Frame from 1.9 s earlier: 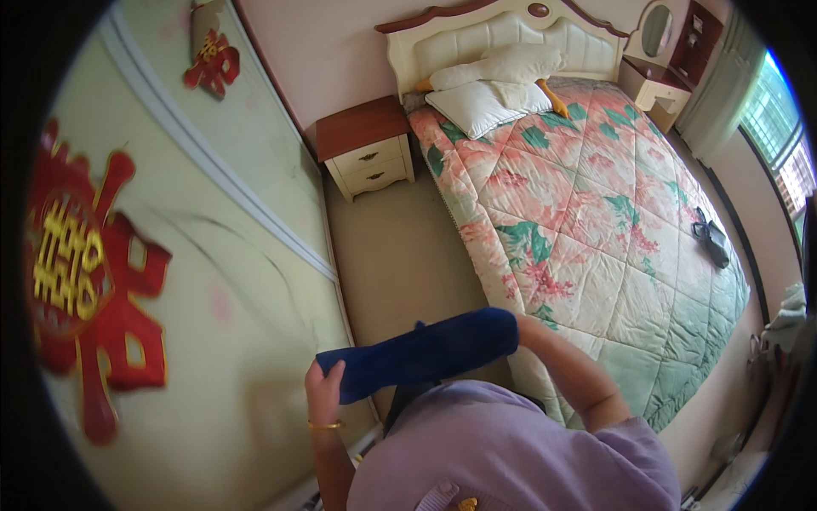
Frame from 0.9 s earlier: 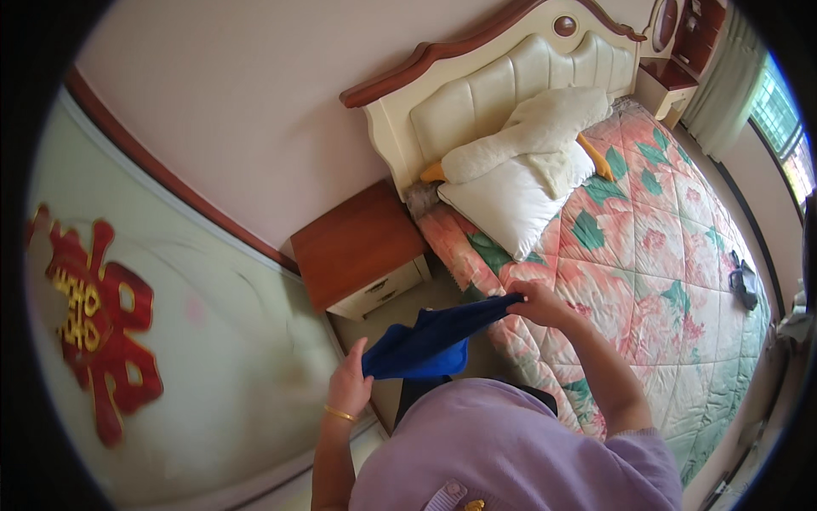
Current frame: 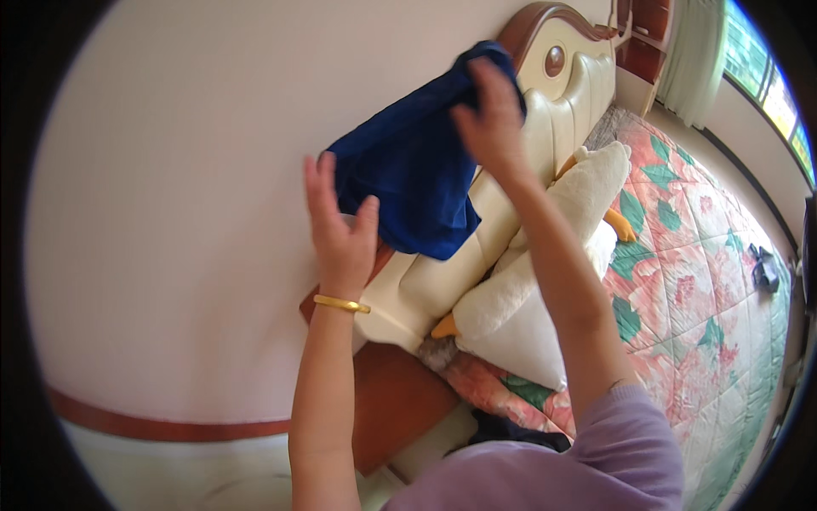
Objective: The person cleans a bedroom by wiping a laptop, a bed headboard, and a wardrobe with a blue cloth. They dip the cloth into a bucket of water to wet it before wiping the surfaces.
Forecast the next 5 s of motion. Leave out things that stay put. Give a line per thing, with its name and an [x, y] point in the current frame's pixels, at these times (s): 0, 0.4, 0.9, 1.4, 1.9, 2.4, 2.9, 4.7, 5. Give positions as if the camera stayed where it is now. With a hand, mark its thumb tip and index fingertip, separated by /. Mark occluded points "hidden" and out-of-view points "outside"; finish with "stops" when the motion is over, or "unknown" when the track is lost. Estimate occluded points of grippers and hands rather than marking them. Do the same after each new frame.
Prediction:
blue cloth: [415, 160] [476, 137] [495, 126] [504, 164] [463, 259] [507, 183] [491, 208] [395, 396] [336, 407]
left hand: [367, 207]/[337, 169] [466, 143]/[452, 114] [489, 134]/[501, 110] [494, 214]/[490, 199] [450, 279]/[449, 267] [504, 203]/[498, 191] [492, 213]/[491, 202] [419, 414]/[404, 404] [353, 429]/[342, 421]
right hand: [456, 119]/[466, 86] [478, 88]/[483, 68] [514, 123]/[524, 109] [509, 115]/[513, 115] [474, 230]/[477, 224] [538, 147]/[539, 143] [501, 226]/[497, 219] [393, 385]/[393, 372] [336, 408]/[331, 395]

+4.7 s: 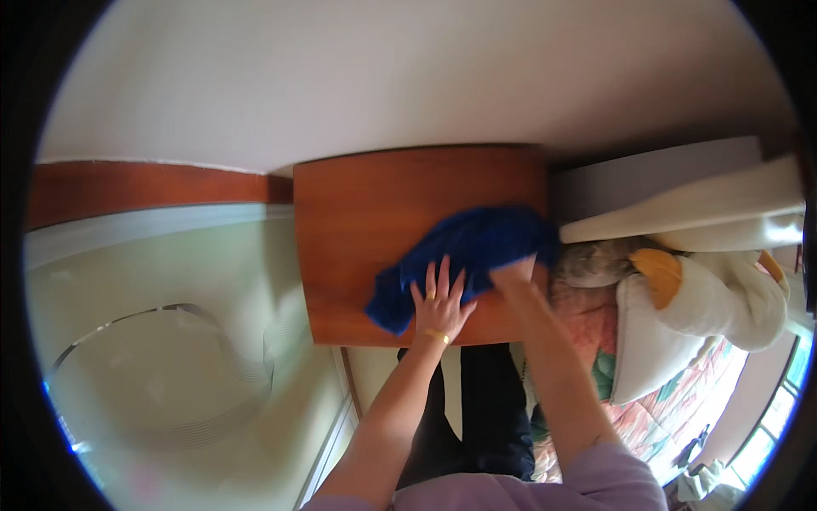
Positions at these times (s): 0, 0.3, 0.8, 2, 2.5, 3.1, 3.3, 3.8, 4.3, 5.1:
blue cloth: [462, 253] [349, 198] [353, 211] hidden [186, 202] hidden hidden hidden hidden hidden
left hand: [470, 303]/[461, 272] [348, 248]/[342, 226] [366, 255]/[359, 236] unknown
right hand: [480, 238]/[494, 218] [349, 200]/[356, 172] [370, 211]/[381, 200] unknown

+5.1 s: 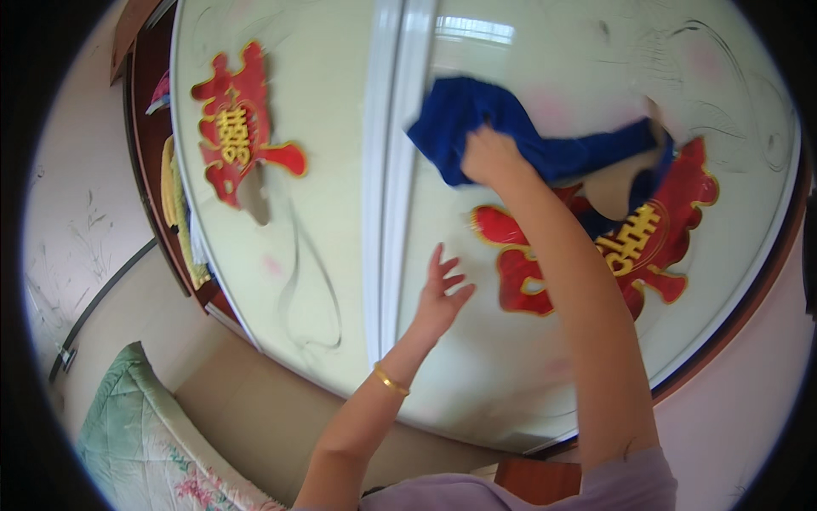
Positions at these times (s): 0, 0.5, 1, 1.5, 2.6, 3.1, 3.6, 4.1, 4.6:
blue cloth: [498, 128] [401, 348] [353, 131] [339, 354] [212, 272] [181, 245] [133, 144] [157, 180] [144, 209]
left hand: [472, 287]/[442, 243] [404, 421]/[384, 376] [330, 249]/[324, 228] [297, 361]/[303, 362] [198, 279]/[204, 281] [152, 243]/[158, 244] [130, 162]/[129, 163] [154, 189]/[155, 183] [134, 202]/[135, 199]
right hand: [470, 156]/[472, 154] [387, 340]/[394, 317] [376, 58]/[391, 35] [345, 330]/[345, 326] [217, 255]/[217, 255] [202, 238]/[205, 240] [140, 126]/[139, 118] [161, 181]/[169, 170] [152, 217]/[159, 213]

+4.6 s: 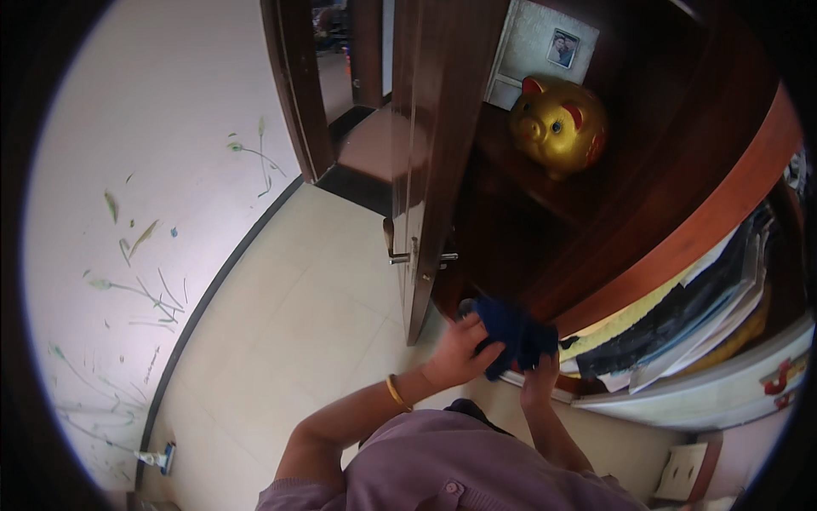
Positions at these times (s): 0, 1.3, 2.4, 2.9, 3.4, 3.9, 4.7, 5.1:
blue cloth: [513, 336] [527, 41] outside outside outside [422, 88] outside [443, 155]
left hand: [495, 342]/[501, 329] [550, 38]/[545, 35] outside unknown
right hand: [538, 345]/[546, 326] [547, 29]/[615, 4] unknown

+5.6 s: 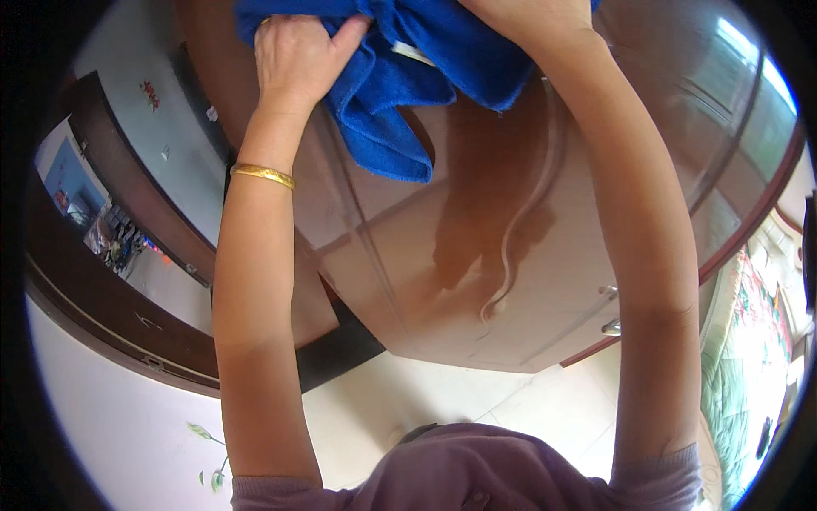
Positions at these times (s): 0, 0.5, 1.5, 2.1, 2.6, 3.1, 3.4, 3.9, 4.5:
blue cloth: [408, 64] [361, 258] hidden [686, 91] [471, 249] [468, 191] [543, 233] [597, 262] [542, 325]
left hand: [354, 34]/[320, 34] [364, 274]/[359, 268] unknown
right hand: outside [380, 265]/[365, 258] unknown

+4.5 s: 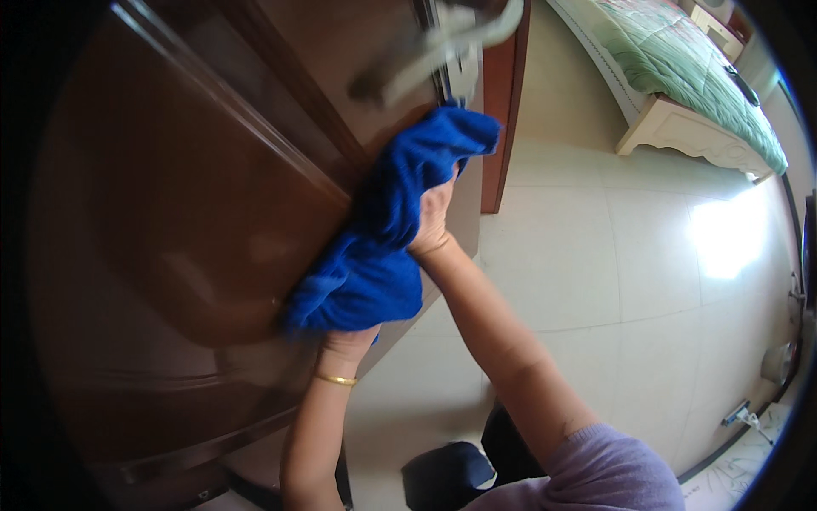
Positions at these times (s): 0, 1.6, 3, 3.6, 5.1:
blue cloth: [383, 230] [274, 395] [224, 378] [353, 347] [407, 303]
left hand: [386, 296]/[375, 264] [293, 396]/[268, 397] [274, 362]/[241, 364] [365, 365]/[356, 353] [389, 318]/[389, 305]
right hand: [376, 194]/[388, 153] [276, 390]/[266, 392] [202, 380]/[187, 359] [376, 339]/[370, 337] [395, 298]/[393, 297]

